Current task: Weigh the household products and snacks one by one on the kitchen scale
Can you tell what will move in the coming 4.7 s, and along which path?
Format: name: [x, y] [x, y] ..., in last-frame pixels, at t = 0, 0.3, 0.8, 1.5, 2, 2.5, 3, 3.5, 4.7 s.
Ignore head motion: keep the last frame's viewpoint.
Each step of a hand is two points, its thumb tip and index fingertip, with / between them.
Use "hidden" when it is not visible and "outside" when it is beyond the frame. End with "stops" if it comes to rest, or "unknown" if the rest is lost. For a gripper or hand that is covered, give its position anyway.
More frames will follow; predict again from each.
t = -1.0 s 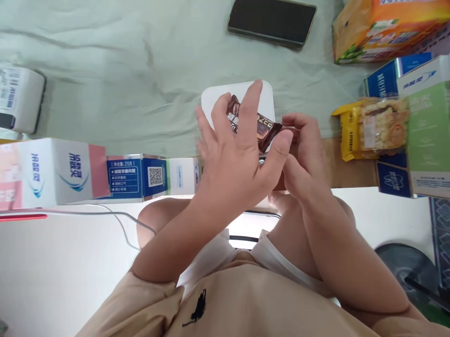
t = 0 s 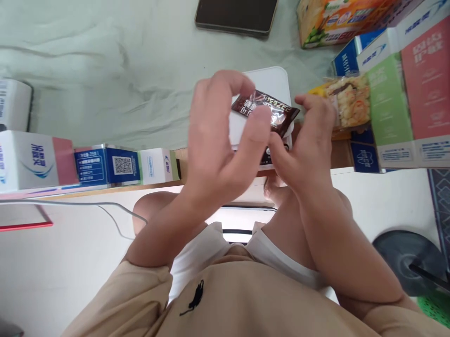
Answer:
brown cocoa snack packet: [266, 111] [257, 114] [205, 150] [188, 158] stops
clear-wrapped pastry: [349, 102] [349, 102] [349, 102] [349, 102] [347, 101] [347, 99] [270, 98] [256, 112] [244, 112]
left hand: [272, 113]/[266, 104] [247, 164]/[232, 194] [193, 199]/[194, 212] [189, 209]/[190, 218] [291, 187]/[300, 172] [377, 156]/[359, 111] [291, 157]/[288, 102] [242, 208]/[226, 225] [222, 202]/[202, 222]
right hand: [271, 137]/[290, 100] [264, 132]/[270, 108] [212, 166]/[206, 157] [199, 177]/[191, 172] [312, 153]/[321, 129] [321, 145]/[332, 114] [273, 139]/[277, 103] [289, 145]/[299, 123] [242, 136]/[236, 124]

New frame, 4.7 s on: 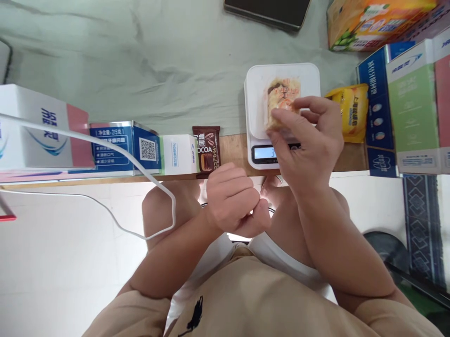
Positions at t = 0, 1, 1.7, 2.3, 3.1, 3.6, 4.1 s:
clear-wrapped pastry: [282, 103] [228, 140] [233, 145] [239, 143] stops
yellow soap packet: [349, 113] [349, 113] [349, 113] [347, 110] [374, 105] [291, 105] [294, 107]
left hand: [256, 196]/[237, 216] [258, 203]/[232, 221] [255, 199]/[237, 220] [297, 199]/[278, 215] unknown
right hand: [274, 129]/[271, 115] [242, 160]/[227, 153] [249, 163]/[232, 156] [327, 154]/[339, 116] [340, 138]/[371, 120] [297, 116]/[297, 97] [373, 127]/[354, 113]

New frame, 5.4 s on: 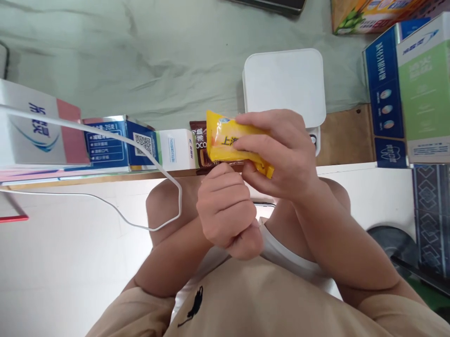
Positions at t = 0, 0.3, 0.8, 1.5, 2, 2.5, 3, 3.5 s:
yellow soap packet: [236, 142] [221, 146] [219, 144] [219, 137] [221, 139] [220, 126] [214, 112] [217, 123]
white kitchen scale: [284, 102] [284, 102] [284, 102] [286, 102] [295, 106] stops
right hand: [250, 155]/[235, 150] [235, 153]/[217, 150] [244, 156]/[243, 132] [253, 126]/[246, 124] [254, 142]/[230, 121] [240, 128]/[228, 118] [238, 102]/[220, 105] [237, 106]/[221, 109]

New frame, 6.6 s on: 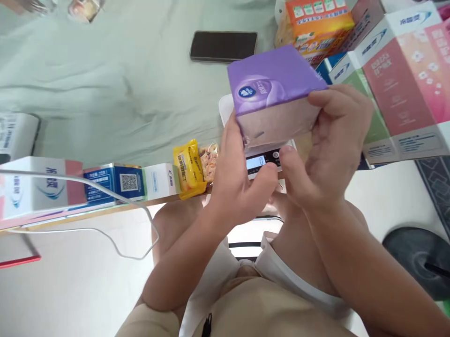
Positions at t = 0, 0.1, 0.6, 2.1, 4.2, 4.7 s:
purple tissue pack: [276, 95] [261, 92] [241, 90] [245, 92] outside outside
left hand: [273, 157]/[268, 107] [267, 160]/[262, 115] [240, 180]/[212, 113] [277, 199]/[251, 113] outside unknown
right hand: [286, 152]/[302, 100] [280, 147]/[290, 111] [321, 136]/[324, 111] [288, 137]/[293, 95] [28, 147]/[25, 138] unknown

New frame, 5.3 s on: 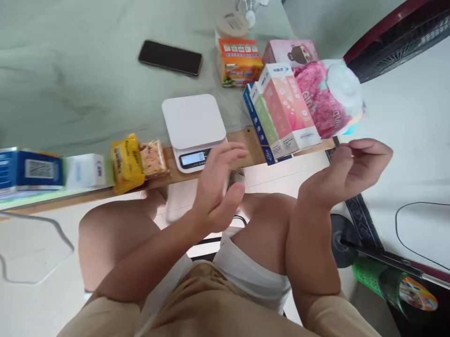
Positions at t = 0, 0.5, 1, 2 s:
pink floral toothpaste box: [288, 108] [285, 105] [192, 105] [141, 117]
left hand: [240, 188]/[248, 154] [277, 165]/[279, 134] [198, 166]/[210, 132] [118, 183]/[127, 201]
right hand: [334, 151]/[340, 150] [284, 150]/[306, 130] [211, 150]/[219, 127] [247, 148]/[233, 137]

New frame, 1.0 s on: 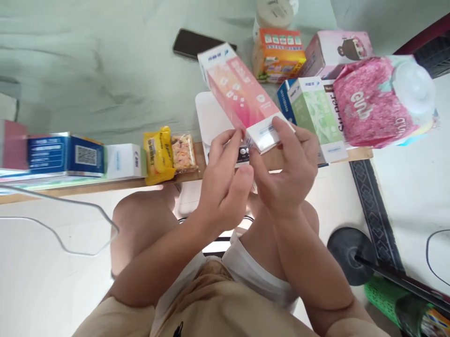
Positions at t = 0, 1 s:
pink floral toothpaste box: [240, 97] [188, 106]
left hand: [255, 166]/[257, 128] [170, 176]/[169, 194]
right hand: [254, 148]/[271, 124] [291, 150]/[273, 136]

